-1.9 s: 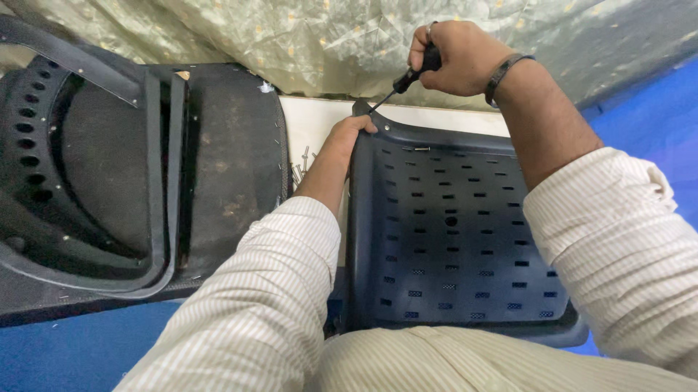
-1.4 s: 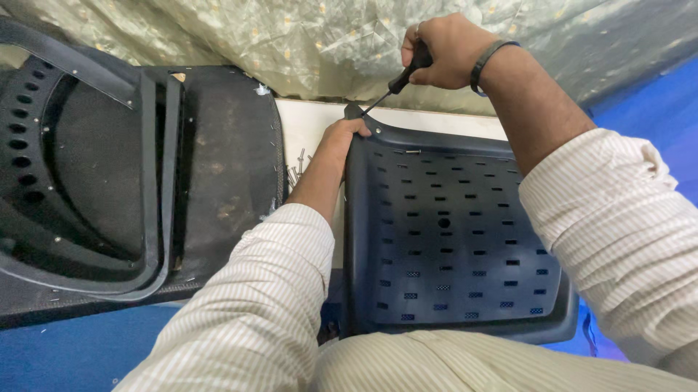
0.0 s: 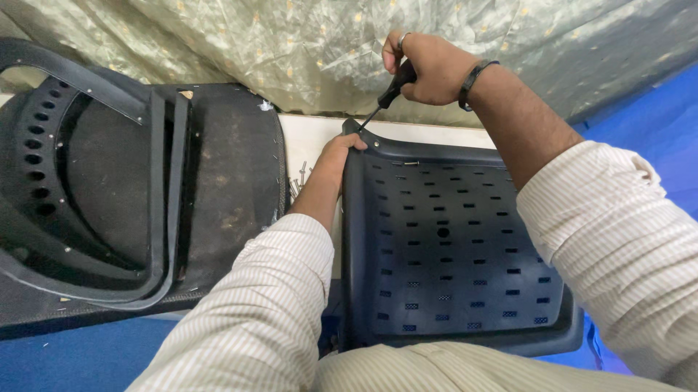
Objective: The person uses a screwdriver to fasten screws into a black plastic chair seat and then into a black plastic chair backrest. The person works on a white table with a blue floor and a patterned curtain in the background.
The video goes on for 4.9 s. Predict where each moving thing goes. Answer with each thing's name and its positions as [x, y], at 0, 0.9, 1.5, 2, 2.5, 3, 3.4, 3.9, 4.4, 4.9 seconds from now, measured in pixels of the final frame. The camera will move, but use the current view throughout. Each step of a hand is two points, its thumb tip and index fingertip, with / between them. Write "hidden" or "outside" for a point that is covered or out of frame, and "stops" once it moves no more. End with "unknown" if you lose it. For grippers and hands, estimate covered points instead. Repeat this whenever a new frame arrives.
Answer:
black-handled screwdriver: [392, 91] [393, 86] [396, 91] [388, 92] [395, 102] [392, 107] [389, 112] [384, 111] stops
small silver screw: [359, 131] [356, 130] [370, 136] [370, 144] [371, 150] [371, 151] [370, 152] [361, 153] stops
left hand: [362, 143]/[367, 138] [360, 144]/[364, 138] [348, 124]/[338, 115] [394, 101]/[397, 80] [382, 163]/[358, 153] [365, 170]/[370, 172] [365, 171]/[370, 171] [357, 173]/[359, 166] stops
right hand: [407, 88]/[396, 64] [410, 63]/[407, 39] [413, 63]/[410, 38] [403, 74]/[399, 45] [409, 83]/[409, 51] [403, 85]/[407, 61] [393, 92]/[397, 74] [393, 90]/[393, 71] [382, 92]/[379, 71] [395, 91]/[391, 69]

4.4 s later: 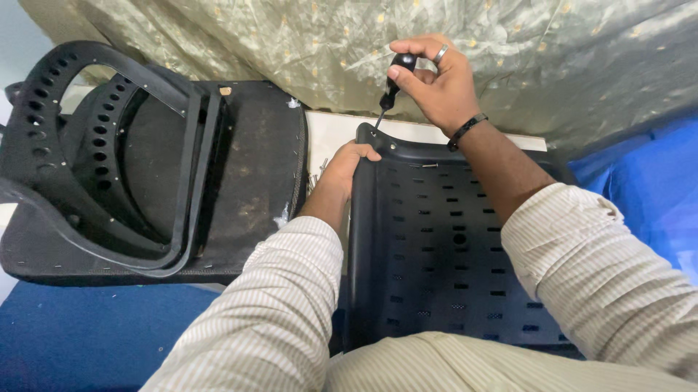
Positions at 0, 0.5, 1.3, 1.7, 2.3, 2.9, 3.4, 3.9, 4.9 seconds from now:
right hand: [397, 72]/[396, 51] [411, 71]/[407, 49] [397, 69]/[393, 59] [397, 63]/[406, 61] [385, 69]/[405, 65] [410, 91]/[392, 90] [380, 55]/[388, 62] [388, 107]/[385, 96] [382, 99]/[383, 72]

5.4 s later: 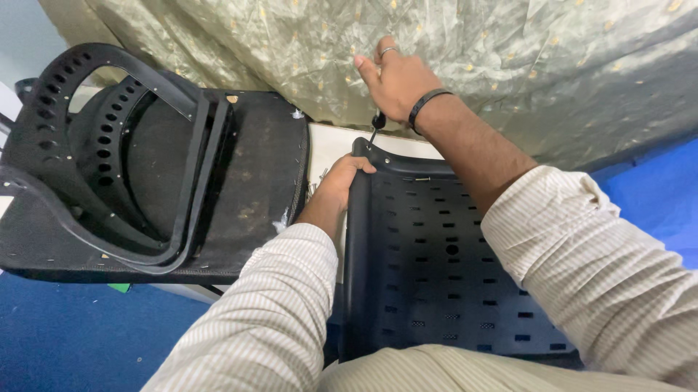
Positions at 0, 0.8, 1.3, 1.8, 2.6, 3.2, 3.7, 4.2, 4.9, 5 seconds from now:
black-handled screwdriver: [381, 115] [387, 111] [392, 109] [390, 112] [396, 106] [398, 104] stops
small silver screw: [369, 148] [369, 149] [369, 149] [374, 147] [377, 148] [382, 144] [378, 149] stops
left hand: [369, 167]/[370, 160] [368, 169]/[372, 165] [367, 169]/[369, 163] [373, 169]/[368, 151] [408, 125]/[386, 106] [406, 123]/[380, 108] [404, 116]/[395, 93] [409, 112]/[406, 85] [404, 110]/[403, 92] [400, 112]/[399, 90]
right hand: [361, 57]/[383, 66] [372, 106]/[373, 79] [406, 99]/[383, 76] [388, 77]/[389, 58] [384, 80]/[413, 74] [394, 88]/[395, 64] [404, 88]/[399, 68] [412, 83]/[406, 65] [417, 86]/[413, 73] [413, 82]/[418, 73]

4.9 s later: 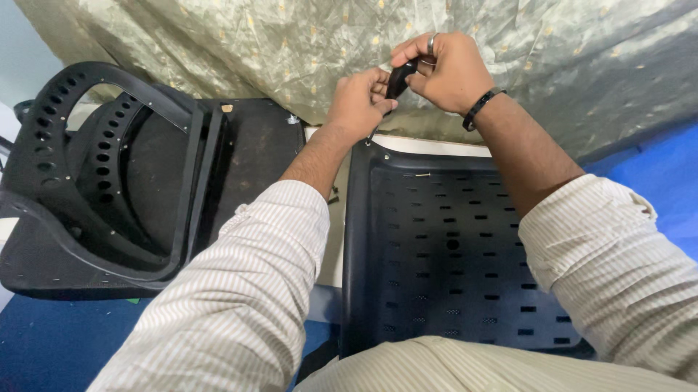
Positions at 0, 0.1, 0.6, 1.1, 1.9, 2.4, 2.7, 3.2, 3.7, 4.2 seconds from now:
left hand: [396, 102]/[394, 84] [392, 104]/[390, 81] [400, 105]/[382, 80] [408, 105]/[377, 86] [395, 107]/[386, 93] [399, 105]/[388, 97] [402, 107]/[376, 101] [407, 112]/[389, 92] [404, 122]/[394, 99] [403, 118]/[399, 96]
right hand: [407, 77]/[402, 64] [403, 73]/[407, 63] [396, 70]/[414, 49] [386, 76]/[395, 60] [389, 77]/[391, 47] [394, 69]/[409, 42] [399, 71]/[407, 46] [408, 72]/[410, 41] [404, 79]/[403, 53] [404, 83]/[408, 49]

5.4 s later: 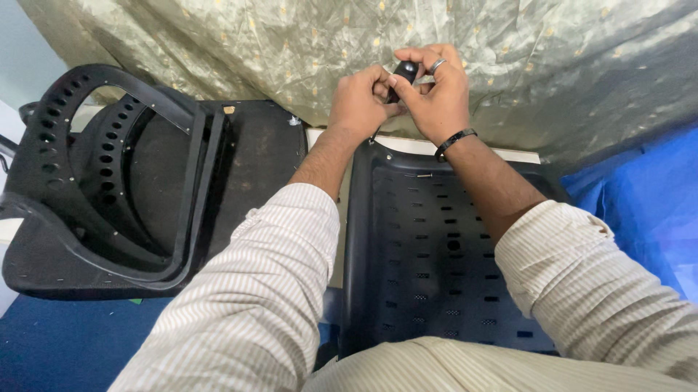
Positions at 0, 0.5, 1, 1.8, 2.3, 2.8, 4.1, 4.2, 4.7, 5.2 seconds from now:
black-handled screwdriver: [394, 95] [391, 96] [387, 98] [390, 99] [338, 110] [341, 153] [341, 157] [340, 155] [339, 157] [331, 144]
left hand: [401, 108]/[386, 90] [399, 110]/[375, 98] [392, 112]/[385, 95] [396, 116]/[385, 107] [346, 109]/[335, 114] [368, 170]/[346, 168] [368, 171]/[347, 172] [368, 171]/[347, 171] [366, 172]/[345, 173] [362, 155]/[351, 149]
right hand: [396, 80]/[400, 54] [393, 78]/[396, 56] [396, 84]/[393, 60] [396, 82]/[392, 56] [393, 118]/[394, 121] [365, 143]/[375, 146] [369, 142]/[383, 149] [368, 145]/[377, 155] [378, 131]/[375, 129] [370, 138]/[364, 134]

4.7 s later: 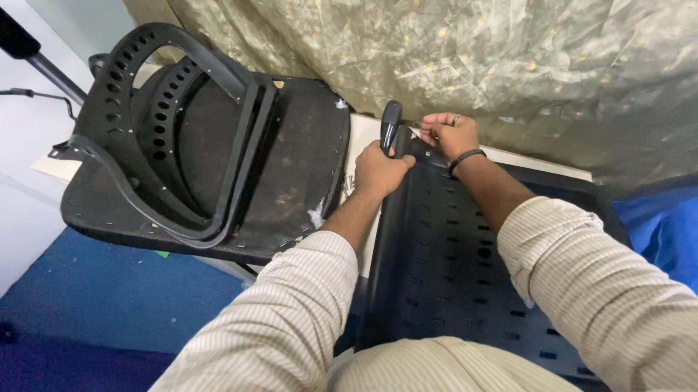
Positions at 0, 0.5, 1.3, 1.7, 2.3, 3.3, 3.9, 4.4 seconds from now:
black-handled screwdriver: [386, 142] [380, 127] [381, 129] stops
left hand: [410, 162]/[389, 159] [409, 143]/[399, 136] [412, 147]/[401, 143] [416, 147]/[403, 146] [412, 148]/[402, 150] stops
right hand: [430, 122]/[426, 119] [420, 128]/[414, 123] [417, 124]/[418, 120] [418, 128]/[420, 124] [421, 127]/[420, 127] [415, 115]/[412, 108] [419, 128]/[413, 125] [411, 127]/[420, 132]

